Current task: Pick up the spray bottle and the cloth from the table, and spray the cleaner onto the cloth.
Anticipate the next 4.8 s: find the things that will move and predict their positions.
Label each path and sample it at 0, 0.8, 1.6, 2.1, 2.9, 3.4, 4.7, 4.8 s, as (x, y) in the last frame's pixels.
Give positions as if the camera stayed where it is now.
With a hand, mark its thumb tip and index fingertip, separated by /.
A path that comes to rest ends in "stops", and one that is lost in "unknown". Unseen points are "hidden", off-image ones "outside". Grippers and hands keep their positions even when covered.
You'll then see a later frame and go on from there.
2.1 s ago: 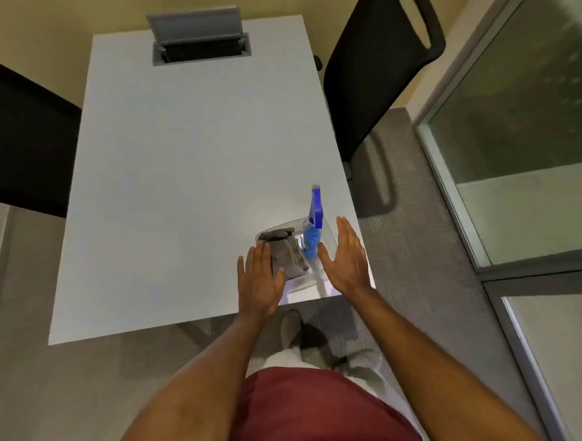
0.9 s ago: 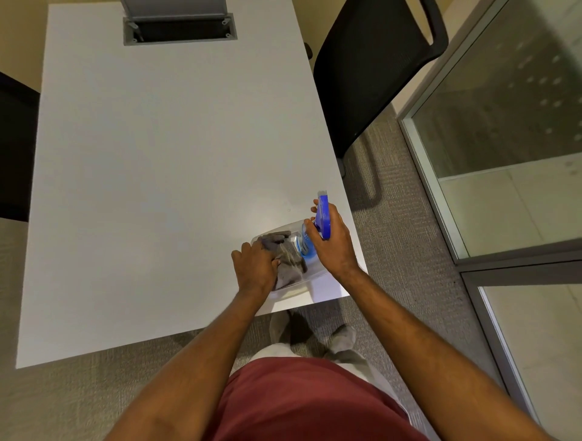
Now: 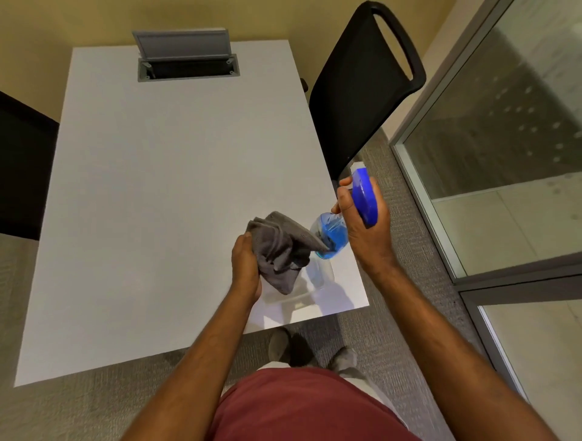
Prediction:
blue spray bottle: (344, 220) (373, 234) (370, 250) (386, 248) (398, 255) (362, 285) (355, 271) (358, 269)
grey cloth: (280, 249) (285, 221) (308, 230) (322, 236) (302, 215) (304, 208) (301, 202) (300, 201)
left hand: (254, 232)/(265, 233) (282, 196)/(290, 202) (307, 195)/(306, 197) (317, 203)/(321, 201) (273, 176)/(290, 181) (276, 172)/(301, 173) (263, 167)/(290, 167) (262, 164)/(289, 165)
right hand: (344, 191)/(345, 188) (367, 189)/(367, 199) (342, 212)/(353, 214) (361, 194)/(372, 207) (390, 192)/(379, 201) (324, 222)/(335, 249) (318, 244)/(345, 272) (326, 239)/(349, 266)

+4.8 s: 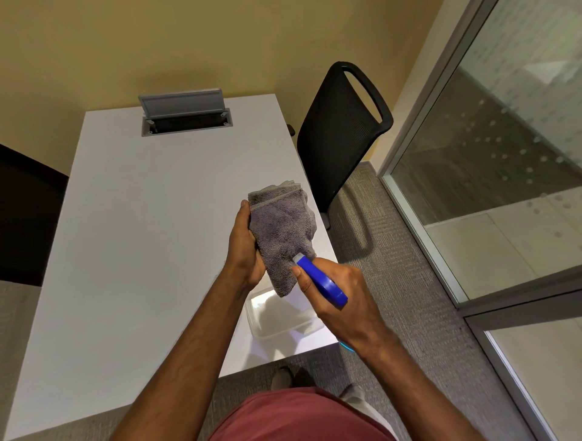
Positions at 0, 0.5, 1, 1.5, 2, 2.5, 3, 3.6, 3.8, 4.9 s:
blue spray bottle: (329, 293) (355, 302) (346, 309) (357, 303) (344, 312) (350, 304) (339, 280) (307, 279) (307, 280) (315, 276)
grey cloth: (282, 235) (285, 232) (281, 229) (283, 229) (283, 230) (283, 232) (268, 240) (252, 248) (252, 249) (372, 181)
left hand: (246, 204)/(271, 203) (245, 201)/(269, 200) (244, 198)/(268, 197) (243, 197)/(268, 196) (247, 199)/(271, 198) (246, 199)/(269, 199) (228, 211)/(256, 208) (210, 218)/(244, 216) (212, 216)/(244, 215) (359, 129)/(371, 136)
right hand: (299, 267)/(322, 290) (329, 244)/(339, 271) (311, 257)/(325, 283) (330, 245)/(338, 269) (306, 260)/(326, 288) (321, 247)/(332, 276) (328, 235)/(333, 247) (299, 256)/(306, 255) (297, 258)/(306, 257) (425, 209)/(428, 191)

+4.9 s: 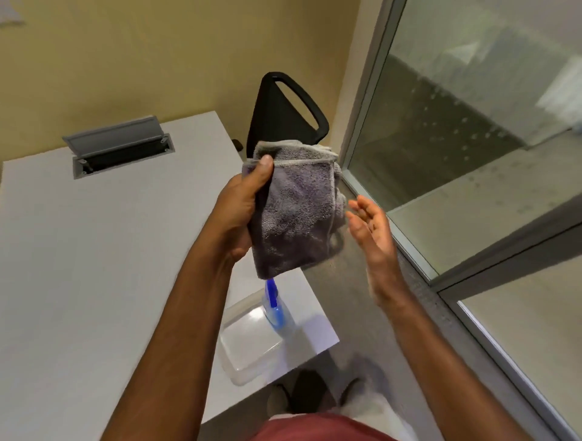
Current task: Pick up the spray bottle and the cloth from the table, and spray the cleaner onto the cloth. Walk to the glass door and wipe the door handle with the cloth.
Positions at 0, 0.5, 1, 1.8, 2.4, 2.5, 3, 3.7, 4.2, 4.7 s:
grey cloth: (295, 207) (512, 234) outside outside outside outside outside outside outside outside
left hand: (270, 158)/(284, 162) (525, 190)/(527, 199) outside outside outside outside outside outside outside outside
right hand: (352, 225)/(357, 202) (528, 222)/(537, 209) outside outside outside outside outside outside outside outside

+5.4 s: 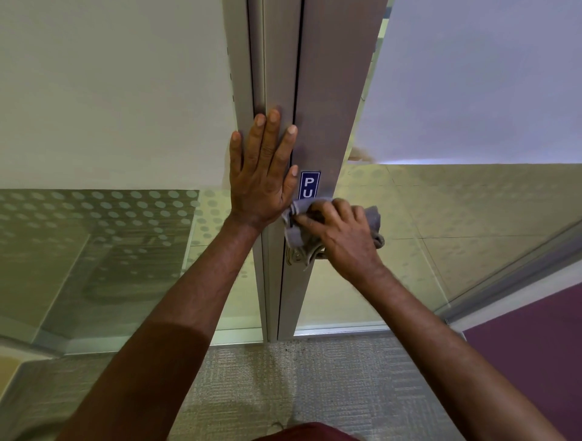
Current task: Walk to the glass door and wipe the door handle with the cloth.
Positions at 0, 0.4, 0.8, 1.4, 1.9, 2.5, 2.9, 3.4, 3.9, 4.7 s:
grey cloth: (324, 229) (319, 239) (332, 230) (336, 234) (324, 227) (322, 228) (313, 252) (321, 263) stops
right hand: (319, 243)/(304, 211) (314, 253)/(297, 224) (328, 248)/(316, 216) (330, 246)/(320, 214) (321, 228)/(308, 197) (314, 243)/(305, 208) (305, 258)/(298, 229) (301, 281)/(294, 241) (305, 274)/(299, 235) (299, 270)/(312, 243)

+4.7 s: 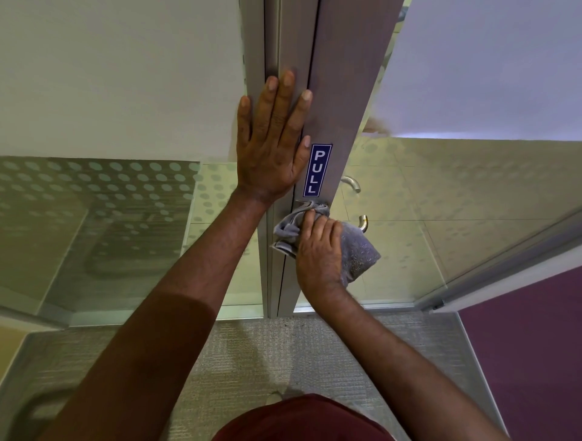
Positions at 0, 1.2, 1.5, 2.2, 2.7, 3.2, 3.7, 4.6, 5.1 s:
grey cloth: (326, 243) (334, 241) (359, 241) (352, 239) (351, 233) (340, 251) (354, 244) (324, 259) (343, 231)
right hand: (305, 247)/(319, 220) (321, 252)/(310, 216) (354, 259)/(336, 220) (348, 256)/(331, 219) (347, 259)/(350, 217) (337, 257)/(332, 239) (361, 241)/(349, 224) (334, 255)/(325, 235) (338, 261)/(357, 216)

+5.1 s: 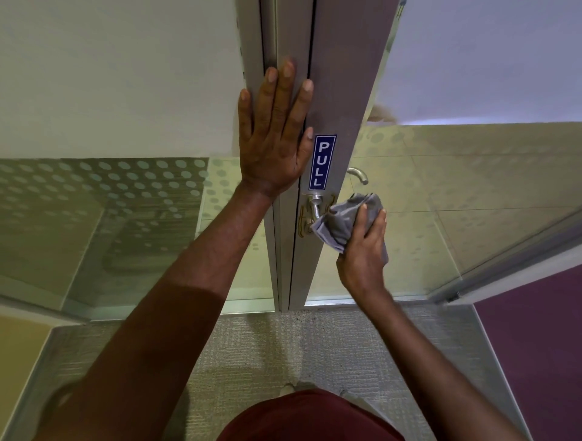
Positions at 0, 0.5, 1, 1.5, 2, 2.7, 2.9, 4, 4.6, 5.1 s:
grey cloth: (350, 225) (333, 239) (363, 230) (351, 266) (336, 225) (343, 221) (336, 244) (336, 219) (329, 243) (329, 227)
right hand: (346, 255)/(364, 208) (318, 256)/(311, 215) (372, 256)/(363, 208) (347, 261)/(350, 247) (321, 239)/(321, 230) (328, 246)/(327, 207) (333, 266)/(325, 230) (317, 228)/(329, 198) (332, 265)/(324, 229) (322, 253)/(325, 213)

